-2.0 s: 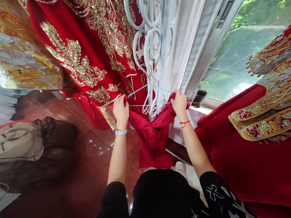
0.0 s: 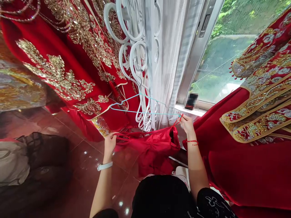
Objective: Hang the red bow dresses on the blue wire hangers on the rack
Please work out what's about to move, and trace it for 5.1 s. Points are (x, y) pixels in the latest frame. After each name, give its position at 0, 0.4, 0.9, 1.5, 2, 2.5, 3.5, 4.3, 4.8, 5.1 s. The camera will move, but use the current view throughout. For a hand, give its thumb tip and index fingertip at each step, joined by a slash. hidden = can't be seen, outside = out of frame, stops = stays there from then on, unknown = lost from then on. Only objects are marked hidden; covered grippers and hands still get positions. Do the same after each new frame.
red bow dress: (153, 148) (156, 147) (152, 150) (155, 154) (149, 148) (146, 145) (147, 144) (151, 143) (153, 142) (154, 141)
blue wire hanger: (143, 105) (146, 105) (135, 104) (143, 105) (142, 103) (144, 107) stops
left hand: (116, 135)/(119, 134) (119, 138)/(121, 137) (126, 147)/(123, 152) (124, 146)/(124, 145) (123, 139)/(117, 138) (113, 119)/(106, 117) (121, 115)/(123, 115) stops
right hand: (179, 116)/(178, 115) (187, 113)/(183, 108) (156, 117)/(156, 113) (166, 119)/(166, 115) (165, 109)/(165, 105) (167, 101)/(168, 102) (164, 103)/(165, 104) (171, 131)/(173, 129) (183, 114)/(184, 112) (172, 101)/(171, 102)

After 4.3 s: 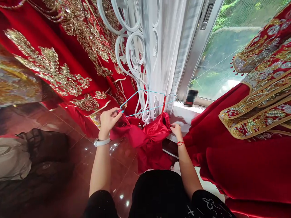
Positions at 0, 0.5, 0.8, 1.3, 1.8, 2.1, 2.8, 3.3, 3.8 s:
red bow dress: (150, 139) (152, 139) (152, 137) (149, 139) (149, 135) (147, 133) (146, 135) (148, 133) (149, 134)
left hand: (122, 112)/(121, 113) (121, 111)/(120, 112) (121, 111)/(119, 112) (119, 111)/(118, 112) (117, 125)/(115, 121) (112, 122)/(109, 119) (110, 107)/(108, 105) (119, 112)/(119, 107) (125, 108)/(124, 105)
right hand: (170, 127)/(172, 126) (182, 110)/(183, 108) (171, 97)/(170, 98) (166, 103)/(166, 100) (124, 113)/(120, 105) (118, 112)/(118, 112) (121, 113)/(120, 112) (122, 114)/(119, 114) (173, 104)/(173, 98)

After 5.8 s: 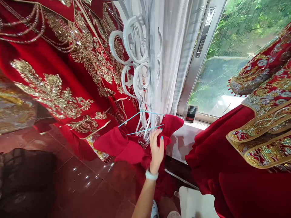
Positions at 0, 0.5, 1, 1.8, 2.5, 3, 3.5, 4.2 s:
red bow dress: (148, 157) (150, 159) (150, 159) (148, 157) (148, 152) (151, 164) (151, 168) (157, 166)

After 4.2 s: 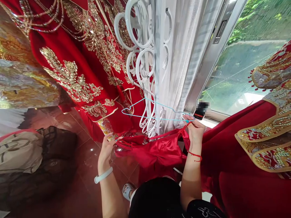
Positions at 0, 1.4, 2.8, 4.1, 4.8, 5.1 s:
red bow dress: (157, 154) (149, 156) (155, 151) (154, 147) (152, 149) (153, 150)
blue wire hanger: (150, 110) (143, 111) (148, 109) (151, 111) (153, 113) (155, 111)
left hand: (118, 140)/(112, 134) (111, 143)/(111, 140) (129, 157)/(124, 159) (130, 126)/(132, 123) (130, 116)/(130, 119) (131, 116)/(131, 118)
right hand: (186, 121)/(186, 119) (166, 117)/(166, 116) (129, 125)/(126, 126) (133, 129)/(131, 129) (183, 146)/(181, 142) (193, 139)/(191, 142)

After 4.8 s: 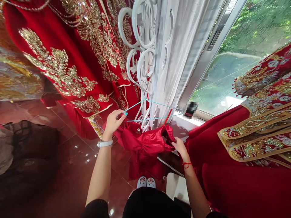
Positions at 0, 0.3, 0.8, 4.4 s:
right hand: (174, 143)/(172, 139) (183, 136)/(181, 138) (188, 120)/(189, 117) (172, 107)/(170, 109)

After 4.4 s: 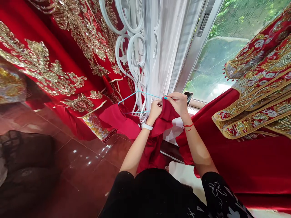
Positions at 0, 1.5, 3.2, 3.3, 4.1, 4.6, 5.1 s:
red bow dress: (148, 134) (144, 136) (143, 146) (144, 145) (144, 142) (141, 143) (141, 141)
blue wire hanger: (140, 103) (139, 101) (135, 104) (135, 104) (138, 102) (132, 103) (136, 101)
right hand: (167, 96)/(165, 99) (166, 104)/(162, 101) (174, 120)/(174, 124) (174, 119)/(173, 124) (166, 104)/(166, 101) (156, 109)/(155, 111) (159, 106)/(160, 108)

